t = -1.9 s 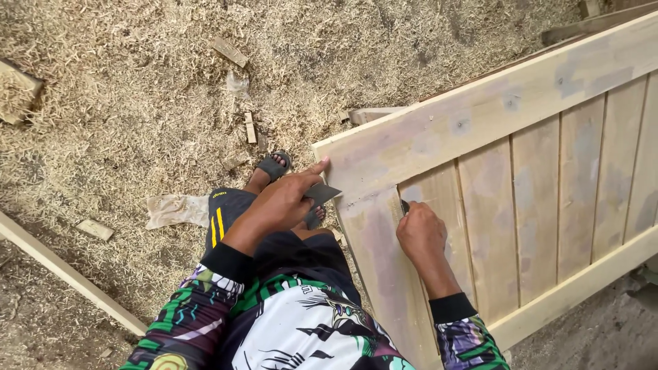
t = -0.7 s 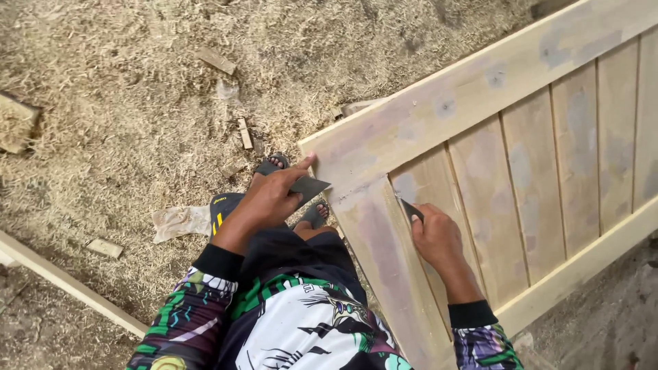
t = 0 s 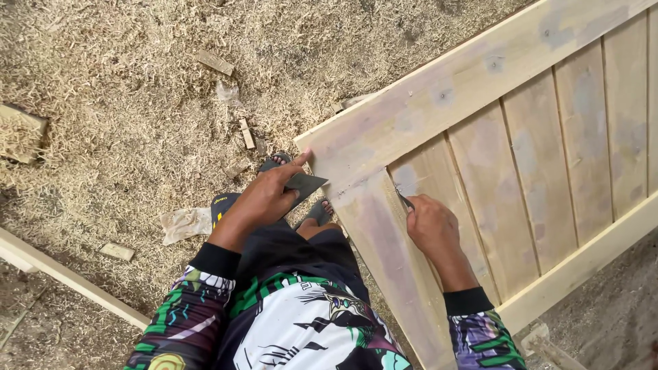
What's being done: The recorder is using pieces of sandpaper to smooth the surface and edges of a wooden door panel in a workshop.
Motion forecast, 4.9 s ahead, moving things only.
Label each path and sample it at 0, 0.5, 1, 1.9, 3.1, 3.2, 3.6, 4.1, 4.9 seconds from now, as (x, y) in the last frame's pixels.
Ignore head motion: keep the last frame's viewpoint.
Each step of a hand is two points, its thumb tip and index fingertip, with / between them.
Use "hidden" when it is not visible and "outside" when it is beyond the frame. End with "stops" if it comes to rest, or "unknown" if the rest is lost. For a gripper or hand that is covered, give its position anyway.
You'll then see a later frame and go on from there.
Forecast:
left hand: (292, 195)/(304, 172) (292, 197)/(308, 161) (292, 195)/(306, 167) (292, 194)/(311, 152) (292, 195)/(305, 169) (294, 194)/(307, 171) (296, 193)/(313, 167) (294, 193)/(310, 164) (296, 192)/(308, 169)

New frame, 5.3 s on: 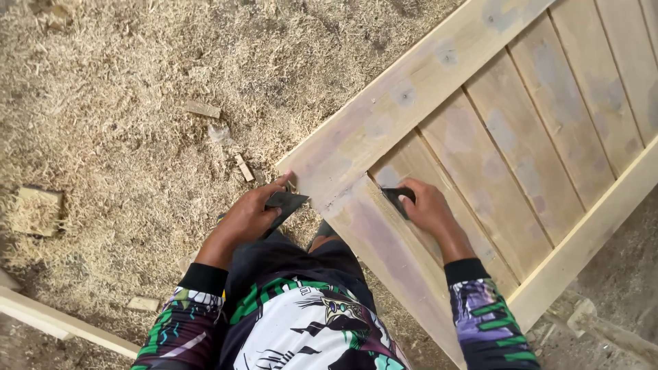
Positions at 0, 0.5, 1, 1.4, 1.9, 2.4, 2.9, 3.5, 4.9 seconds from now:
gray rectangular sandpaper sheet: (285, 206) (283, 207) (277, 197) (228, 198) (230, 211) (208, 232) (218, 225) (215, 224) (212, 229)
dark small sandpaper sheet: (398, 199) (405, 194) (397, 186) (386, 181) (385, 177) (394, 178) (390, 181) (395, 177) (386, 182)
left hand: (276, 215)/(286, 191) (276, 211)/(292, 183) (271, 203)/(289, 168) (228, 199)/(233, 164) (230, 211)/(230, 177) (210, 225)/(208, 194) (220, 224)/(220, 191) (217, 221)/(217, 190) (216, 225)/(212, 197)
right hand: (402, 198)/(399, 186) (404, 187)/(402, 180) (400, 183)/(403, 175) (391, 184)/(395, 182) (386, 169)/(386, 160) (393, 170)/(392, 157) (387, 171)/(384, 157) (395, 171)/(393, 159) (393, 189)/(390, 182)

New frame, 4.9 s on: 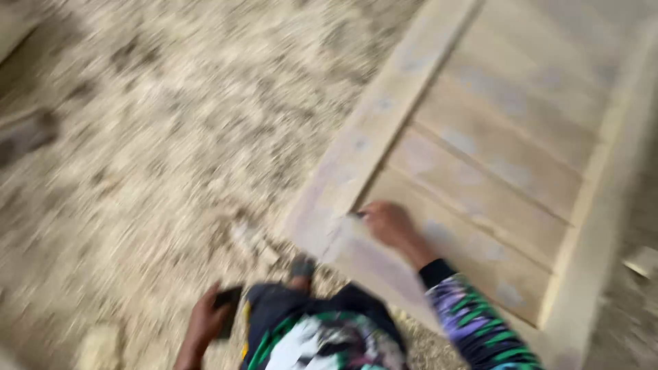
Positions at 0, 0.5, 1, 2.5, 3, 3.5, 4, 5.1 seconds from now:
gray rectangular sandpaper sheet: (226, 310) (305, 299) (402, 286) outside outside outside outside outside
dark small sandpaper sheet: (359, 215) hidden hidden outside outside (535, 344) (548, 331) (521, 309)
right hand: (366, 218)/(363, 214) (408, 304)/(404, 295) outside outside outside (527, 333)/(524, 321) (530, 319)/(529, 311) (506, 303)/(516, 297)

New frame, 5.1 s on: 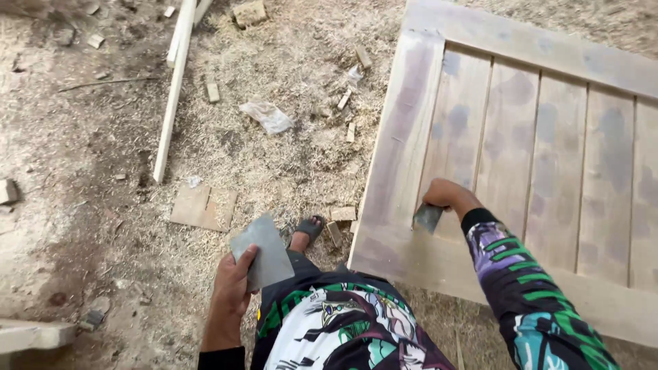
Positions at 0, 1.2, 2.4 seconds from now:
gray rectangular sandpaper sheet: (262, 253) (260, 252) (300, 253)
dark small sandpaper sheet: (428, 216) (449, 213) (437, 274)
left hand: (251, 245)/(256, 248) (252, 246)/(256, 249) (295, 245)/(298, 248)
right hand: (427, 201)/(437, 206) (449, 200)/(454, 200) (424, 237)/(427, 241)

